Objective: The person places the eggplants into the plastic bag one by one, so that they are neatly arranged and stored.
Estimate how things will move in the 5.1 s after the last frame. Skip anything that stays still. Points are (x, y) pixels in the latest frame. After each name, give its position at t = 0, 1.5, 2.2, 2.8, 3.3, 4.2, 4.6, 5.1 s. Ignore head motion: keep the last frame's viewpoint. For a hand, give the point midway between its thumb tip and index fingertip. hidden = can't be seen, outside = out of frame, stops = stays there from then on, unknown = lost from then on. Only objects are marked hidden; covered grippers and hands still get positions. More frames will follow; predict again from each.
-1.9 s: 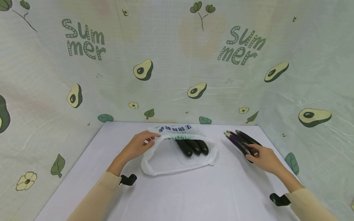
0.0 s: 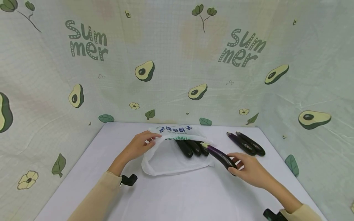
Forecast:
purple eggplant with a pale green stem: (220, 157) (193, 151) (185, 150) (180, 150) (176, 149) stops
right hand: (230, 164) (197, 156) (188, 156) (184, 157) (179, 156) (178, 152) (182, 154) (212, 150)

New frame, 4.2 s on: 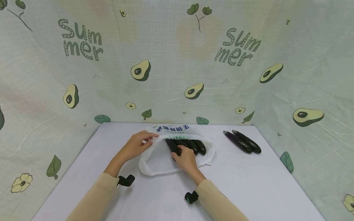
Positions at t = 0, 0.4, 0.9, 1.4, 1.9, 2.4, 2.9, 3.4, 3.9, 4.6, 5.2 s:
right hand: (175, 151) (179, 154) (209, 149) (237, 143) (245, 144) (246, 146) (246, 148) stops

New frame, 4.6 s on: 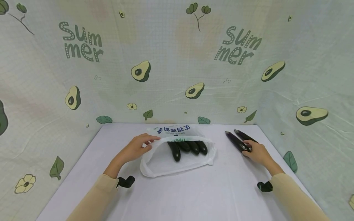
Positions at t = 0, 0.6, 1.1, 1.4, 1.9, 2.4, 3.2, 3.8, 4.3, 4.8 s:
glossy dark eggplant: (238, 142) (238, 144) (237, 144) (235, 146) (227, 149) (220, 154) (200, 159) (187, 156) (177, 153) (172, 153)
right hand: (246, 149) (247, 150) (246, 151) (244, 154) (238, 156) (231, 162) (209, 167) (193, 163) (183, 160) (176, 160)

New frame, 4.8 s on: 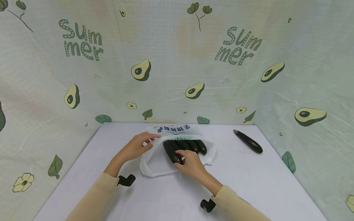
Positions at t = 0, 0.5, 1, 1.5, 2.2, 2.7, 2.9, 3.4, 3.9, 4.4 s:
right hand: (175, 160) (173, 160) (170, 160) (169, 158) (167, 155) (169, 156) (176, 155) (214, 149) (245, 144) (254, 142)

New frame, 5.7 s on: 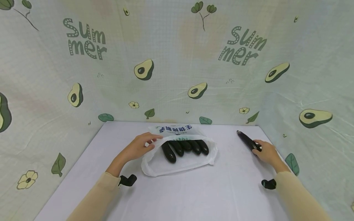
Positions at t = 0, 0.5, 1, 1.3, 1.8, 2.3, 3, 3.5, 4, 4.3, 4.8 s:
glossy dark eggplant: (249, 142) (245, 140) (240, 142) (234, 146) (219, 156) (202, 162) (181, 158) (174, 154) (167, 154) (165, 156) (164, 156)
right hand: (258, 147) (252, 146) (246, 149) (241, 154) (226, 162) (208, 168) (185, 165) (177, 160) (169, 160) (166, 161) (165, 162)

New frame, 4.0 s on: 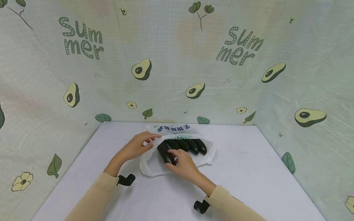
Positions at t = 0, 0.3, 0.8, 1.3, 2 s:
right hand: (167, 160) (165, 161) (164, 162) (161, 163) (159, 159)

